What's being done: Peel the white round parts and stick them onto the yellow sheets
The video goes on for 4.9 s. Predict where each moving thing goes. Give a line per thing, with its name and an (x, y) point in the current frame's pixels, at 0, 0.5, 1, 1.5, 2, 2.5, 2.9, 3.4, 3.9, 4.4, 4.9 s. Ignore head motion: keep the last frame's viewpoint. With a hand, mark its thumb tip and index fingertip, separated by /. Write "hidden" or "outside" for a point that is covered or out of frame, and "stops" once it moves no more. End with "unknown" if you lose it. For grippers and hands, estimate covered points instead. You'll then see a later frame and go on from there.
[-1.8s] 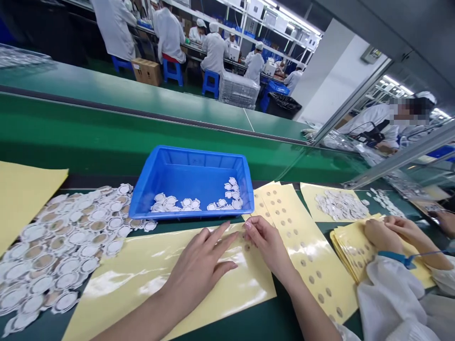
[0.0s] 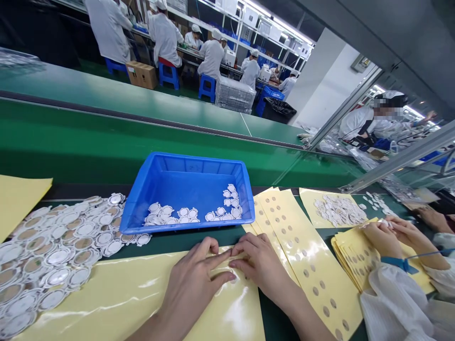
small white round part: hidden hidden hidden hidden (229, 245) (227, 252) stops
left hand: (227, 270)/(232, 254) (221, 264)/(227, 260) (215, 258)/(222, 243) (214, 210)/(218, 209) (236, 238)/(229, 234) (235, 258)/(230, 241) (233, 261)/(232, 241) stops
right hand: (231, 262)/(230, 256) (230, 261)/(229, 259) (228, 248)/(232, 253) (229, 241)/(231, 244) (238, 234)/(237, 238) (239, 243)/(238, 252) (233, 248)/(236, 256) (232, 249)/(235, 258) stops

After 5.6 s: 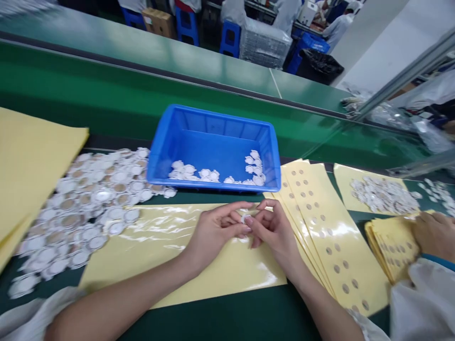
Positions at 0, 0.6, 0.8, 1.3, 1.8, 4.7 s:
glossy yellow backing sheet: (192, 252) (192, 252) (192, 252) (182, 257) (184, 251) (184, 251)
left hand: (252, 229)/(252, 207) (197, 231)/(209, 225) (129, 194)/(134, 184) (251, 233)/(252, 215) (248, 228)/(249, 224) unknown
right hand: (247, 218)/(257, 214) (253, 215)/(247, 222) (272, 203)/(261, 208) (251, 232)/(257, 222) (247, 227)/(251, 227) (263, 211)/(260, 214)

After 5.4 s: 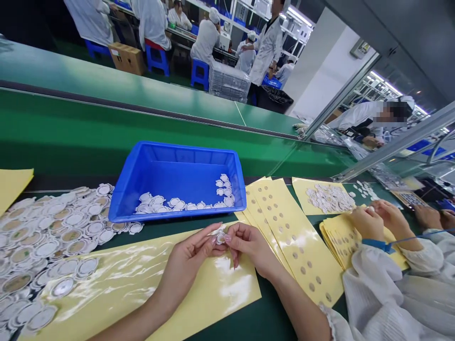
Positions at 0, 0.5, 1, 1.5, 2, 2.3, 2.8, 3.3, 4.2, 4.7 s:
left hand: (221, 238)/(222, 222) (212, 232)/(211, 218) (212, 232)/(211, 218) (212, 231)/(211, 218) (214, 232)/(212, 219) (213, 233)/(211, 219) (219, 236)/(217, 219) stops
right hand: (224, 236)/(227, 243) (225, 234)/(229, 241) (219, 237)/(228, 233) (222, 234)/(226, 237) (224, 240)/(229, 243) (225, 240)/(230, 243) (222, 233)/(226, 242) stops

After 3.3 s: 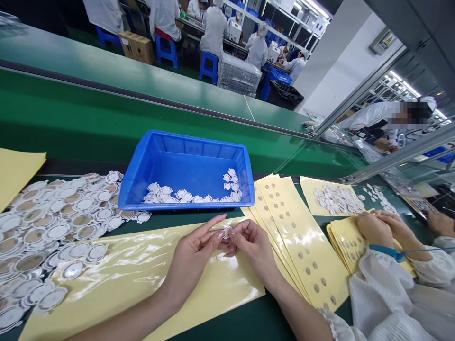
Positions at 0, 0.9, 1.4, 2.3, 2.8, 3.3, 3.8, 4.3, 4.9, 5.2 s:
left hand: (226, 232)/(223, 213) (226, 232)/(223, 214) (227, 233)/(225, 214) (79, 215)/(87, 192) (248, 237)/(243, 218) (244, 229)/(241, 224) (238, 231)/(242, 223) (241, 234)/(241, 225) (218, 187)/(219, 183) (230, 187)/(226, 185)
right hand: (229, 228)/(232, 237) (230, 227)/(232, 235) (229, 228)/(232, 236) (248, 223)/(238, 235) (263, 207)/(255, 211) (242, 225)/(244, 227) (243, 224)/(248, 227) (245, 225)/(246, 229) (257, 210)/(258, 212) (257, 209)/(256, 212)

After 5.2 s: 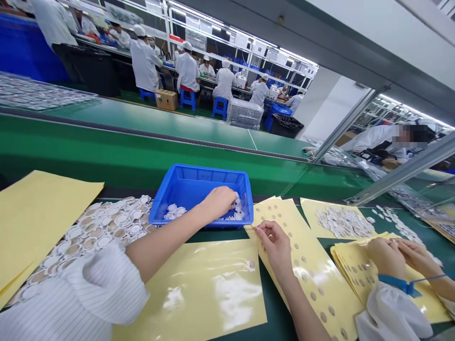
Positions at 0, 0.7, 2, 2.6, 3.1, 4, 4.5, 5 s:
small white round part: hidden hidden (232, 245) (232, 245) (232, 245) (232, 246) (211, 209) (213, 207)
left hand: (235, 208)/(232, 206) (232, 192)/(233, 197) (234, 250)/(236, 236) (236, 250)/(236, 236) (236, 250)/(236, 237) (234, 250)/(234, 233) (214, 222)/(215, 206) (207, 218)/(216, 209)
right hand: (256, 226)/(257, 230) (260, 219)/(260, 222) (235, 238)/(238, 247) (234, 238)/(237, 248) (234, 239)/(237, 248) (232, 242)/(238, 242) (256, 226)/(249, 233) (260, 223)/(252, 229)

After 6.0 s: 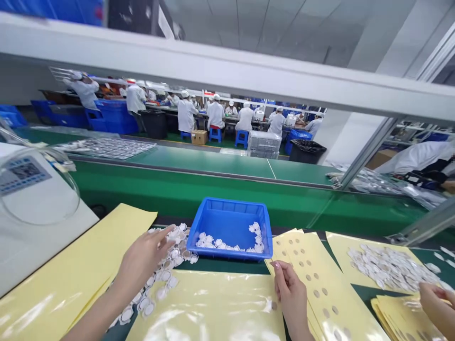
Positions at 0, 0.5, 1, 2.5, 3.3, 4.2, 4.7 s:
small white round part: hidden hidden hidden hidden (265, 258) (247, 281) (246, 280)
left hand: (175, 235)/(176, 232) (242, 317)/(249, 308) (277, 302)/(278, 281) (266, 262)/(266, 264) (265, 253)/(267, 258) (248, 288)/(248, 274) (248, 288)/(248, 274)

